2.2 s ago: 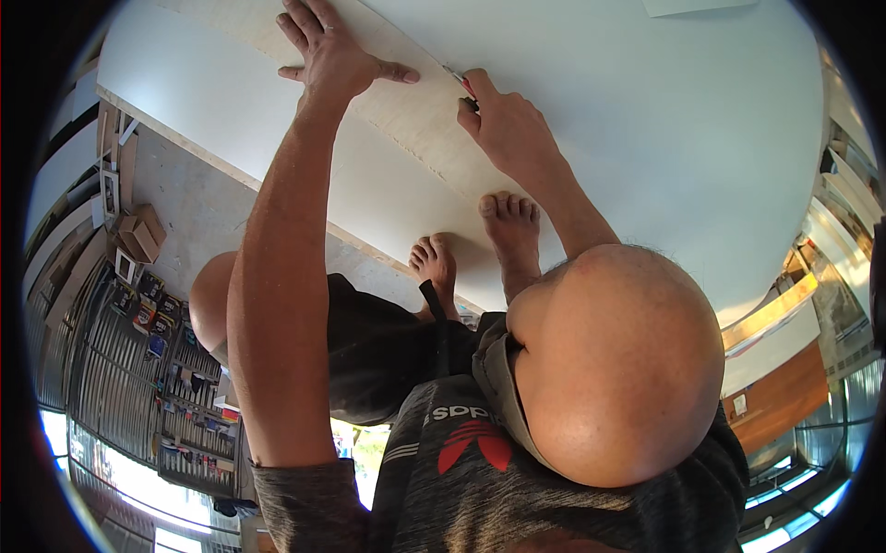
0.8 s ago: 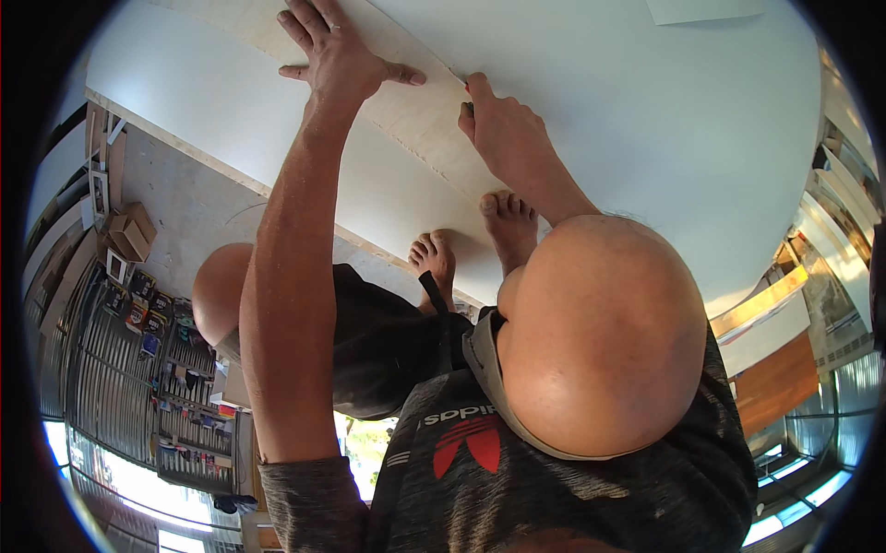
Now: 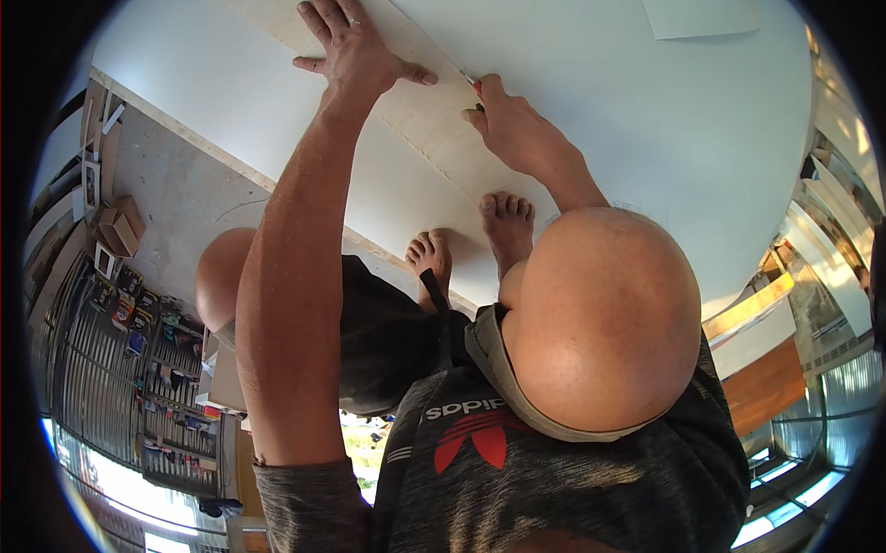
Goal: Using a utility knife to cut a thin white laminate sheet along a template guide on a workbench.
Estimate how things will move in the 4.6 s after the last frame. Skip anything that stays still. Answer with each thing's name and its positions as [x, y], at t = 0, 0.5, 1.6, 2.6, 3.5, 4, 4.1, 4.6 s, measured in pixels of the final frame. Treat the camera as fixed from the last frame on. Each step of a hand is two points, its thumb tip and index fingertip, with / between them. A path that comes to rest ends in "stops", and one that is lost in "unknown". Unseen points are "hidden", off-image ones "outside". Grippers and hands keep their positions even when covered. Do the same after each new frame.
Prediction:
red utility knife: [479, 91] [484, 96] [473, 94] [472, 90] [473, 83] [464, 76] stops
right hand: [475, 114]/[489, 101] [476, 113]/[492, 101] [472, 111]/[492, 107] [475, 108]/[490, 102] [470, 98]/[479, 76] [462, 95]/[479, 88] stops

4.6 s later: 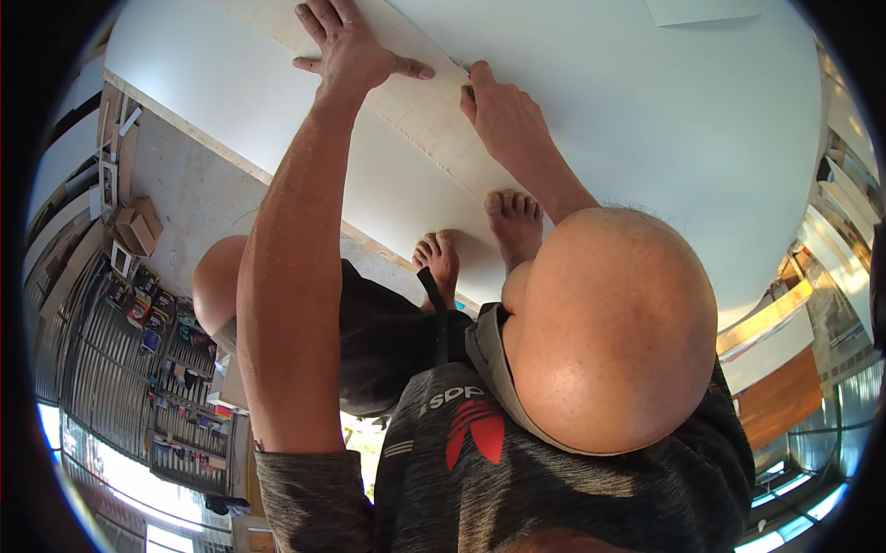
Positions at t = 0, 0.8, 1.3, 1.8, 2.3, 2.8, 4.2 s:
red utility knife: [469, 76] [497, 90] [469, 71] [466, 72] [480, 85] [474, 71] [453, 58]
right hand: [469, 95]/[484, 90] [481, 100]/[499, 93] [465, 90]/[482, 84] [468, 91]/[483, 89] [477, 105]/[491, 98] [468, 79]/[488, 70] [457, 80]/[467, 74]

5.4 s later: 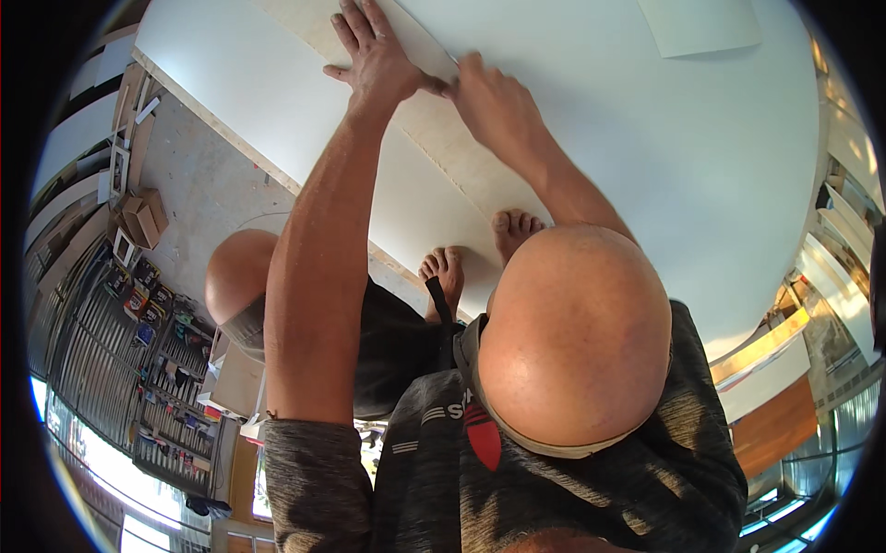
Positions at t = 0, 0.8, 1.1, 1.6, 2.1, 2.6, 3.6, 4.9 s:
red utility knife: [458, 65] [408, 13] [417, 17] [451, 35] [403, 10] [454, 58] [466, 70] [462, 72]
left hand: [450, 88]/outside [443, 77]/[363, 4] [435, 72]/[362, 3] [447, 94]/[361, 5] [455, 96]/[371, 4] [449, 91]/[366, 4] [448, 92]/outside unknown
right hand: [462, 90]/[473, 80] [412, 38]/[427, 31] [425, 53]/[440, 44] [448, 62]/[466, 55] [407, 34]/[427, 26] [459, 85]/[472, 80] [470, 97]/[484, 94] [466, 91]/[480, 88]

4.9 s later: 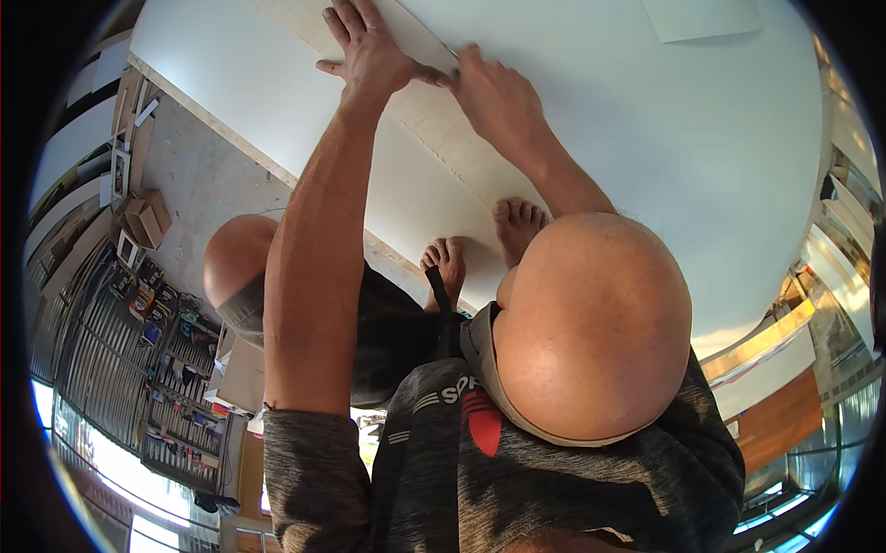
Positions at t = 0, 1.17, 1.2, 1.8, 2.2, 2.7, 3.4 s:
red utility knife: [457, 59] [466, 63] [468, 65] [490, 93] [487, 88] [645, 80] [665, 100]
right hand: [463, 79]/[477, 76] [467, 86]/[482, 85] [469, 86]/[483, 85] [484, 111]/[497, 105] [484, 108]/[498, 106] [634, 95]/[651, 73] [443, 150]/[449, 81]

